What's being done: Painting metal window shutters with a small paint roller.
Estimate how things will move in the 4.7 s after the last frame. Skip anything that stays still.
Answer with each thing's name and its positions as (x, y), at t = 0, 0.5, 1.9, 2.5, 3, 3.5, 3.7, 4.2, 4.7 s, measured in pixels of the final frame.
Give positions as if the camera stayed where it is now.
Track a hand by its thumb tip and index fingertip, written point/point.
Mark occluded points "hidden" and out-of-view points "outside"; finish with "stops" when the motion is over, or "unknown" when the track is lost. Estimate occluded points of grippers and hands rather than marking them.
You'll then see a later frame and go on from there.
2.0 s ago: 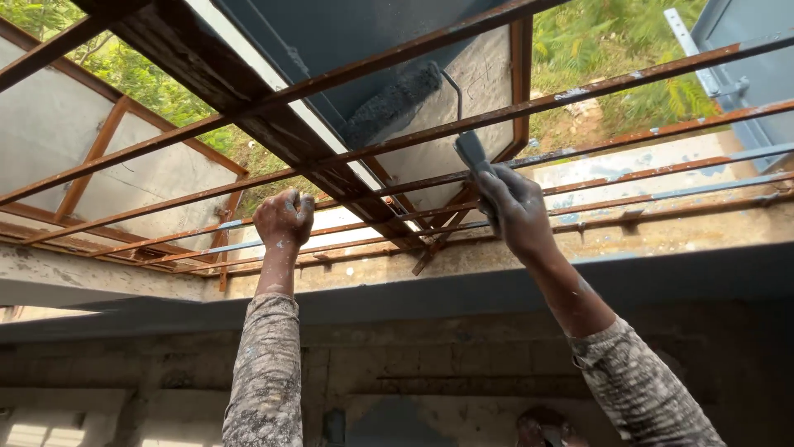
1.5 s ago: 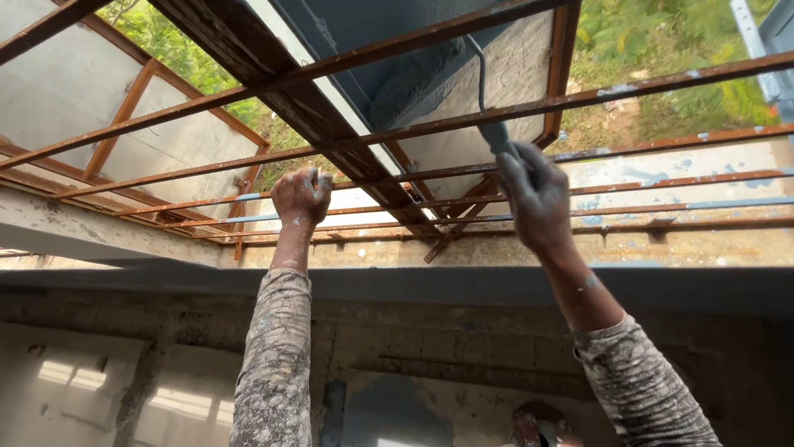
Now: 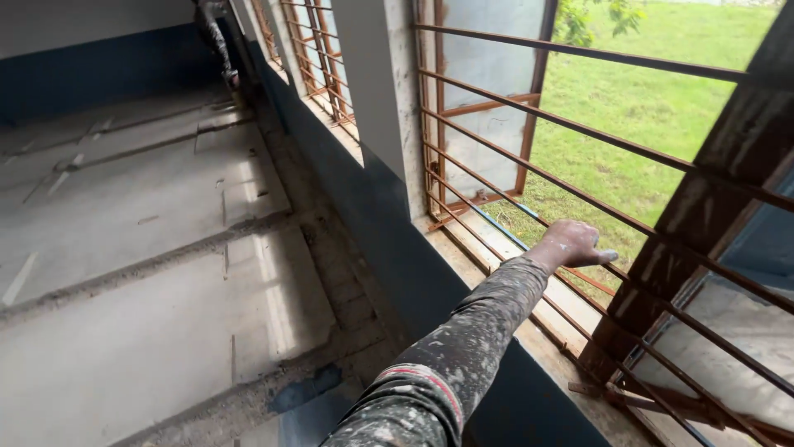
left hand: (617, 257)/(590, 244) (611, 335)/(587, 320) (716, 212)/(675, 220) (677, 195)/(640, 203) (684, 200)/(656, 203) (682, 198)/(658, 203) (682, 199)/(657, 204) (681, 200)/(661, 202) (681, 197)/(654, 207)

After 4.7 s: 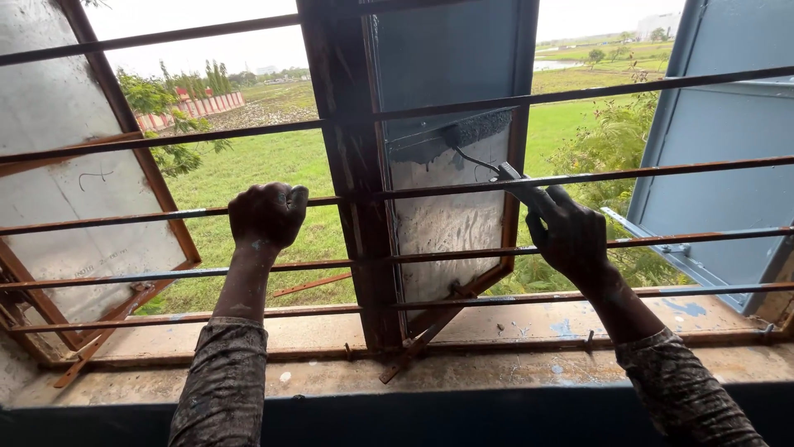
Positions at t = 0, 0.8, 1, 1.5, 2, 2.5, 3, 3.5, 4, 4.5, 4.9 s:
small paint roller with blue-gray paint: (489, 159) (493, 156) (501, 155) (510, 158) (518, 158) (515, 157) (513, 154) (531, 147) (531, 168) (543, 171) (516, 150)
right hand: (531, 210)/(524, 184) (530, 203)/(525, 177) (539, 200)/(534, 173) (553, 202)/(549, 166) (564, 201)/(558, 169) (563, 195)/(566, 185) (554, 198)/(558, 172) (577, 194)/(579, 184) (577, 204)/(578, 187) (570, 215)/(581, 203) (552, 187)/(559, 183)

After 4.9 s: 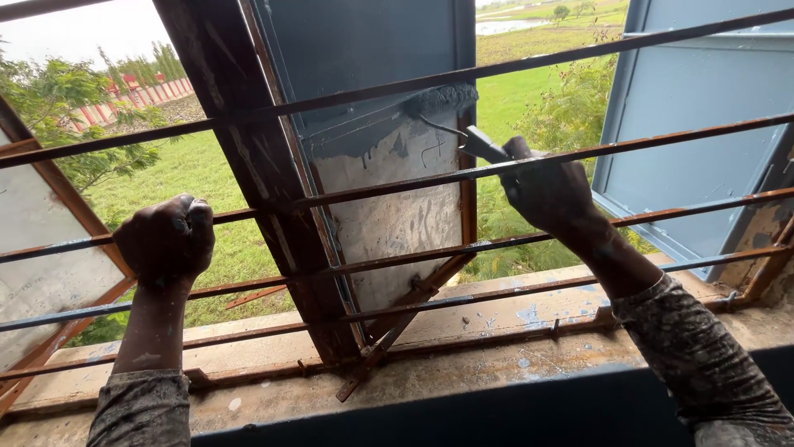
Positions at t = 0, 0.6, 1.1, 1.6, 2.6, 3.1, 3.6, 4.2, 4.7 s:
small paint roller with blue-gray paint: (462, 128) (471, 162) (473, 175) (468, 181) (466, 160) (362, 154) (478, 194) (436, 195) (359, 217)
left hand: (198, 200)/(193, 204) (193, 198)/(189, 222) (192, 199)/(189, 220) (199, 208)/(188, 229) (175, 204)/(173, 220) (158, 207)/(155, 203) (162, 207)/(157, 222) (157, 208)/(155, 217) (150, 209)/(149, 214)
right hand: (503, 168)/(511, 162) (515, 201)/(528, 198) (514, 208)/(524, 203) (517, 198)/(512, 183) (533, 167)/(533, 160) (436, 164)/(436, 160) (564, 178)/(555, 155) (511, 184)/(512, 166) (421, 206)/(432, 187)

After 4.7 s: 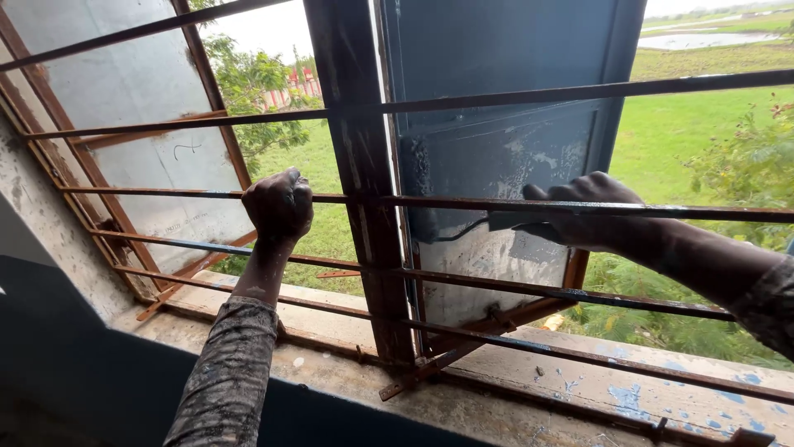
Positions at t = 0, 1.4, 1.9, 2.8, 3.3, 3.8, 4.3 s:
small paint roller with blue-gray paint: (464, 221) (466, 216) (467, 220) (474, 227) (517, 232) (612, 205) (514, 216)
right hand: (530, 224)/(548, 207) (539, 218)/(551, 196) (543, 213)/(539, 192) (545, 232)/(542, 204) (590, 241)/(601, 218) (691, 220)/(716, 216) (586, 229)/(597, 207)

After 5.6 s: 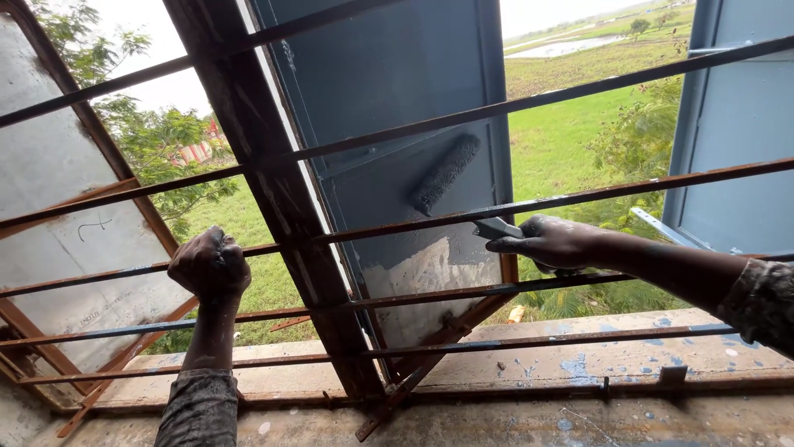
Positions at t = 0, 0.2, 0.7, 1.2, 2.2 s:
small paint roller with blue-gray paint: (459, 206) (455, 188) (464, 202) (475, 186) (491, 236)
left hand: (234, 237)/(224, 239) (232, 234)/(225, 235) (235, 239)/(228, 238) (237, 240)/(233, 245) (228, 242)/(228, 257)
right hand: (494, 243)/(531, 261) (478, 227)/(499, 252) (503, 238)/(511, 233) (505, 225)/(508, 228) (530, 249)/(558, 265)

